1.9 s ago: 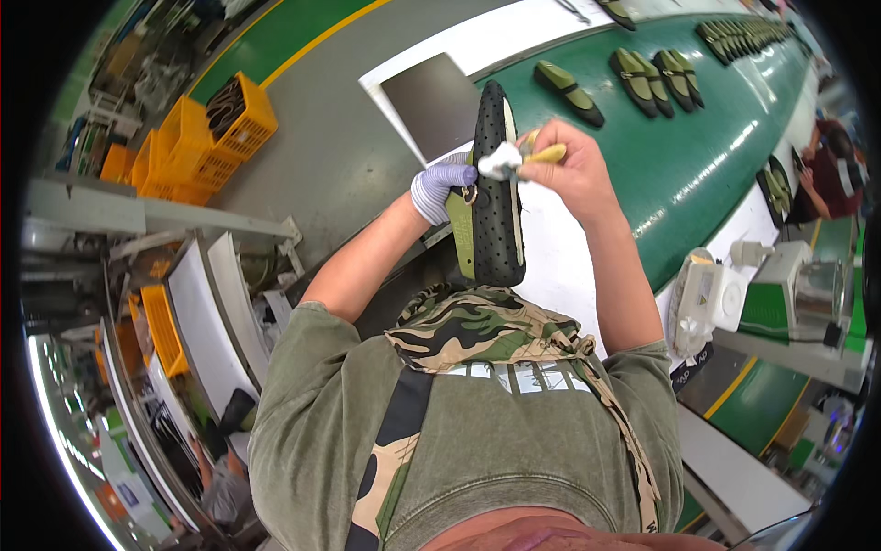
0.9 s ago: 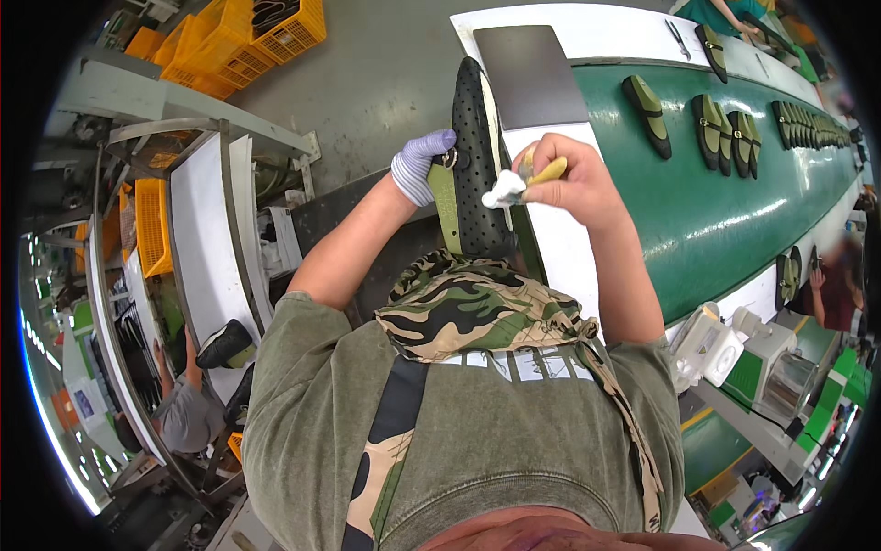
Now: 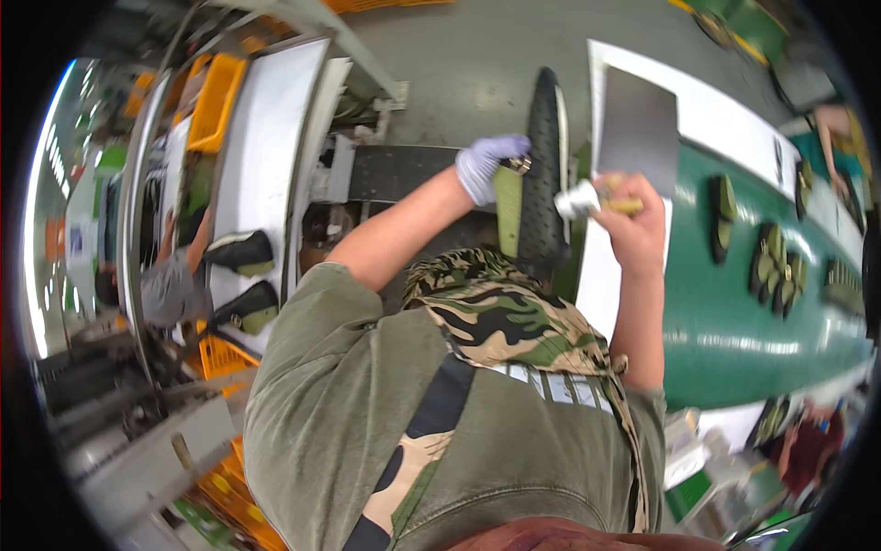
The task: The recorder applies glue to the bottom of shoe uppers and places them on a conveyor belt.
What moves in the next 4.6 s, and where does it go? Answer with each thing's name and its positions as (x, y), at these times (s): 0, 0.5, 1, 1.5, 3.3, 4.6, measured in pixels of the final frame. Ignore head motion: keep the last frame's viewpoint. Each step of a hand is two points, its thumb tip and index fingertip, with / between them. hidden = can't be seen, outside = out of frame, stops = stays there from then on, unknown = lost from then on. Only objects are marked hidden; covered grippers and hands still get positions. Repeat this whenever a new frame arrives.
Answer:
yellow-handled glue brush with white pad: (595, 202) (640, 222) (697, 275) (688, 348) (758, 341) (756, 355)
green and black strap shoe: (538, 176) (304, 123) hidden hidden hidden hidden
green and black strap shoe: (721, 218) (721, 218) (721, 218) (721, 218) (747, 317) (710, 345)
left hand: (518, 142)/(546, 145) (259, 126)/(268, 117) (226, 98)/(220, 103) (671, 197)/(690, 178) (728, 320)/(750, 323) (702, 331)/(709, 332)
right hand: (591, 216)/(611, 204) (641, 222)/(651, 219) (705, 285)/(701, 285) (694, 352)/(690, 354) (761, 342)/(757, 348) (753, 360)/(754, 367)

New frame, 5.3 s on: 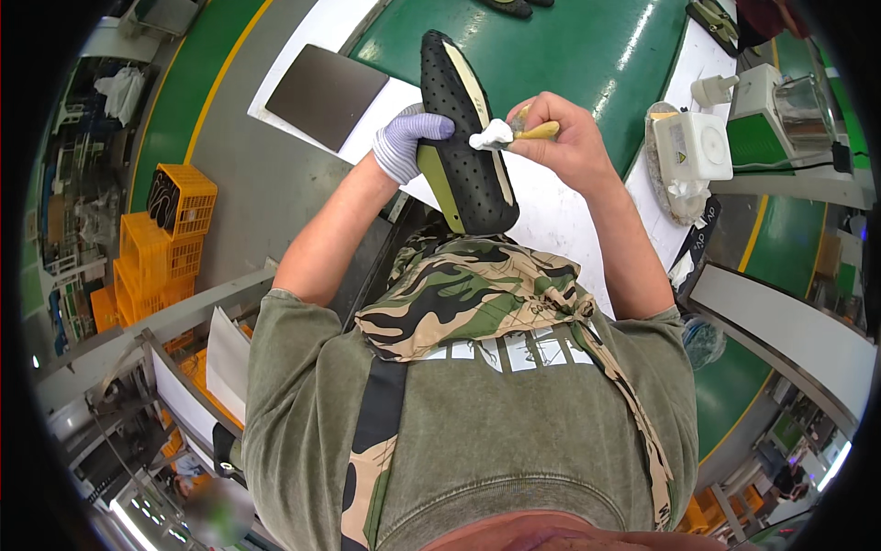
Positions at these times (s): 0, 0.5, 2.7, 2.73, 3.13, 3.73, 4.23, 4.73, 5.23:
yellow-handled glue brush with white pad: (512, 134) (486, 167) (651, 213) (658, 220) (697, 208) (686, 197) (686, 207) (686, 258) (678, 231)
green and black strap shoe: (464, 138) (415, 144) hidden hidden hidden hidden hidden hidden hidden
green and black strap shoe: (507, 6) (507, 6) (507, 6) (507, 6) (507, 6) (507, 6) (507, 6) (484, 5) (475, 18)
left hand: (448, 124)/(471, 114) (396, 132)/(417, 112) (385, 202)/(381, 182) (386, 200)/(382, 180) (380, 188)/(374, 171) (382, 193)/(376, 178) (416, 116)/(415, 79) (472, 27)/outside (459, 20)/(467, 14)
right hand: (513, 149)/(536, 137) (491, 180)/(508, 160) (653, 211)/(656, 213) (661, 216)/(662, 219) (696, 214)/(700, 217) (691, 204)/(695, 206) (693, 221)/(697, 222) (694, 249)/(693, 256) (684, 236)/(684, 239)

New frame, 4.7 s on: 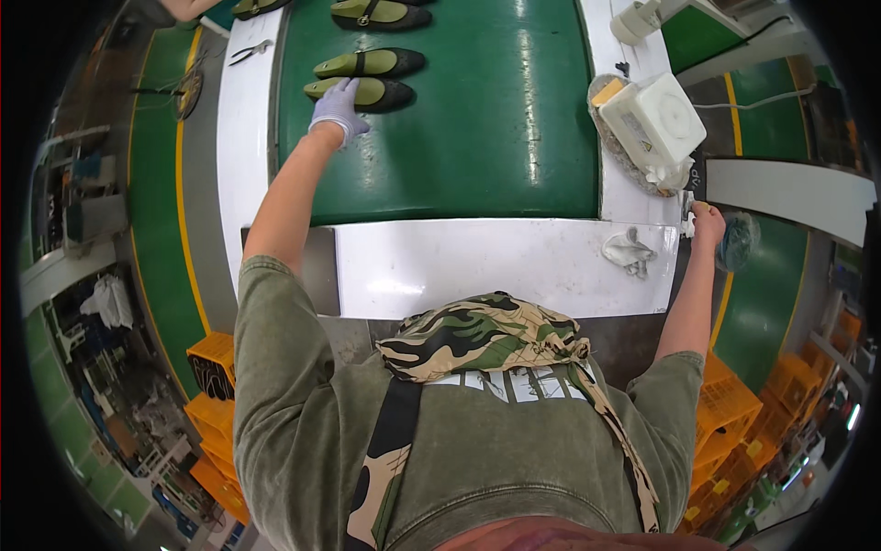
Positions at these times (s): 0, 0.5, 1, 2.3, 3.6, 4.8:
yellow-handled glue brush with white pad: (691, 214) (674, 212) (625, 177) (468, 226) (424, 233) (399, 401)
green and black strap shoe: (361, 95) (362, 104) (357, 152) (413, 328) (459, 369) (372, 384)
left hand: (366, 124)/(358, 79) (350, 115)/(353, 100) (358, 167)/(347, 151) (399, 290)/(381, 252) (429, 363)/(451, 305) (330, 374)/(345, 349)
right hand: (694, 202)/(697, 206) (681, 217)/(682, 217) (637, 178)/(639, 178) (474, 227)/(487, 211) (425, 236)/(436, 214) (405, 406)/(402, 388)

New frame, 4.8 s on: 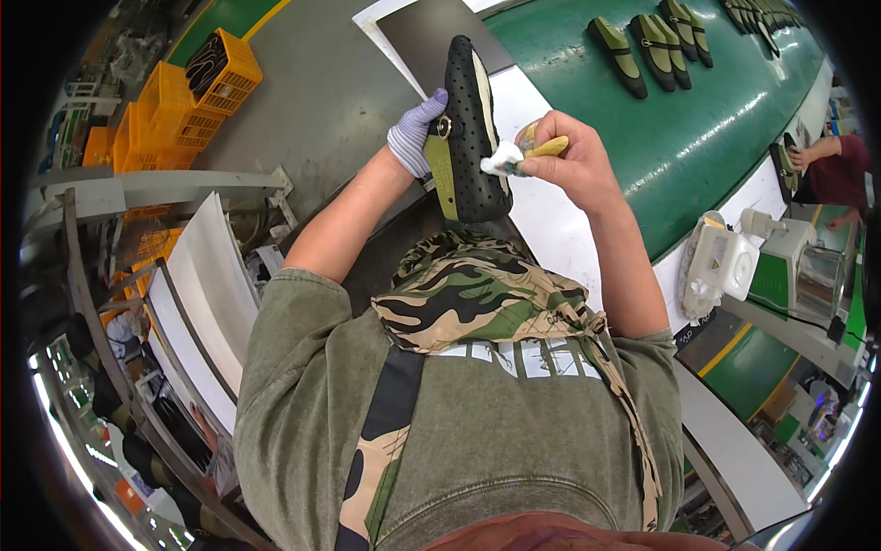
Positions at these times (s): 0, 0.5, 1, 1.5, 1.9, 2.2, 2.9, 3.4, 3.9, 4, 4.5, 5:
yellow-handled glue brush with white pad: (522, 156) (489, 128) (478, 89) (473, 88) (508, 91) (515, 93) (552, 104) (607, 136) (661, 227) (662, 240) (660, 217) (655, 102)
green and black strap shoe: (468, 135) (388, 118) (99, 154) (59, 242) (42, 242) hidden (62, 257) hidden hidden hidden hidden hidden
green and black strap shoe: (617, 56) (617, 56) (617, 56) (617, 56) (617, 56) (617, 56) (617, 56) (617, 56) (603, 70) (595, 72) (595, 49) (571, 71)
left hand: (442, 90)/(473, 99) (350, 95)/(383, 88) (60, 197)/(68, 169) unknown
right hand: (525, 163)/(543, 151) (496, 136)/(507, 119) (480, 89)/(490, 81) (478, 85)/(487, 79) (509, 87)/(517, 82) (520, 87)/(525, 83) (553, 103)/(558, 98) (615, 135)/(615, 136) (665, 228)/(666, 232) (665, 242)/(666, 247) (665, 217)/(665, 223) (655, 94)/(662, 106)

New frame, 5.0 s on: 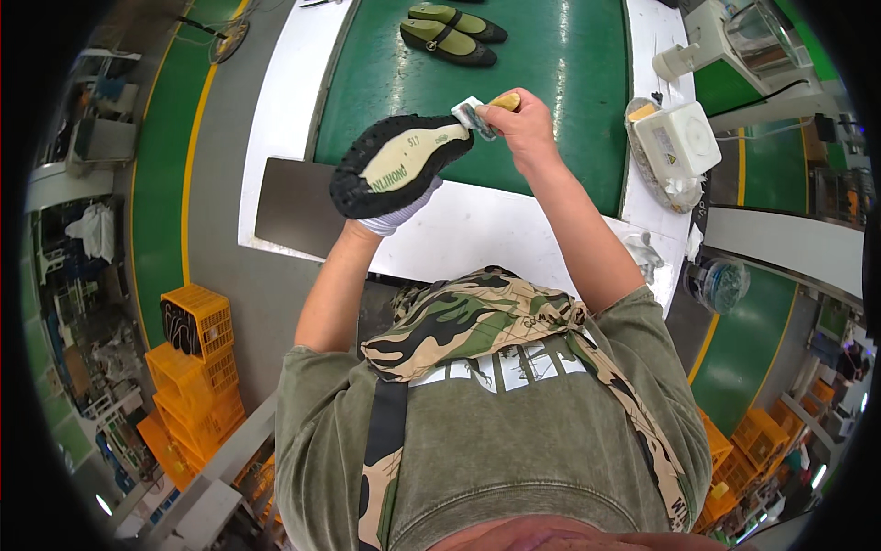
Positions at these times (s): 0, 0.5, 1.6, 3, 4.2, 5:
yellow-handled glue brush with white pad: (485, 114) (451, 150) (423, 292) (268, 431) (384, 228) (556, 177)
green and black strap shoe: (401, 164) (441, 208) (408, 366) (337, 500) hidden hidden
left hand: (442, 178)/(436, 133) (475, 194)/(458, 168) (396, 329)/(396, 281) (347, 473)/(326, 451) (429, 523)/(430, 525) (414, 123)/(409, 91)
right hand: (477, 108)/(494, 108) (449, 143)/(466, 130) (429, 298)/(438, 273) (270, 436)/(264, 426) (380, 230)/(385, 220) (559, 172)/(565, 175)

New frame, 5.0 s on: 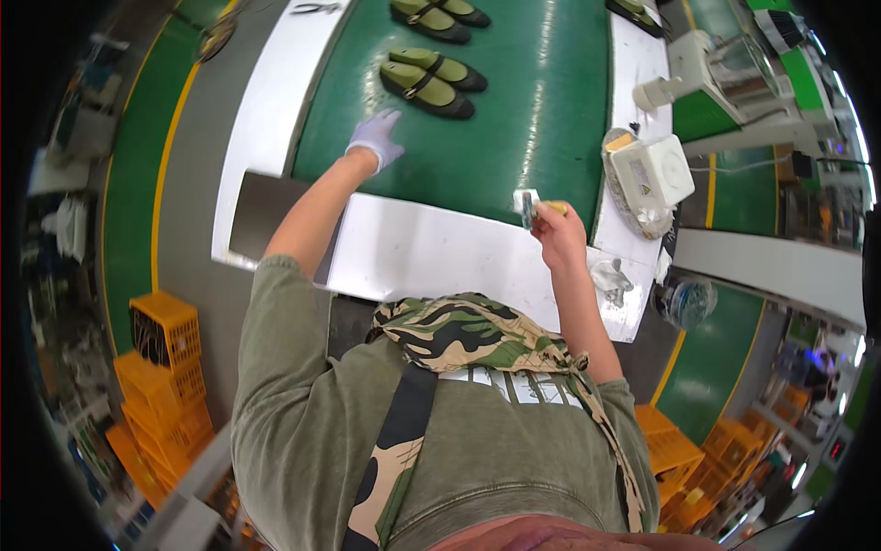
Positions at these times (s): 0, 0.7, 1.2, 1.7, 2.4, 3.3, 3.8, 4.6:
yellow-handled glue brush with white pad: (535, 208) (564, 231) (561, 204) (542, 172) (531, 211) (535, 154) (536, 115) (474, 253)
green and black strap shoe: (427, 91) (416, 103) (395, 142) (450, 220) (479, 247) (501, 233) (486, 251) (450, 281)
left hand: (398, 144)/(396, 112) (407, 99)/(413, 93) (384, 147)/(393, 136) (468, 218)/(480, 189) (485, 240)/(479, 195) (494, 277)/(500, 217) (455, 236)/(489, 196) (401, 262)/(434, 237)
right hand: (540, 204)/(545, 206) (573, 228)/(573, 232) (563, 199)/(570, 205) (539, 170)/(551, 167) (530, 209)/(540, 200) (533, 157)/(547, 146) (534, 117)/(550, 113) (478, 262)/(493, 244)

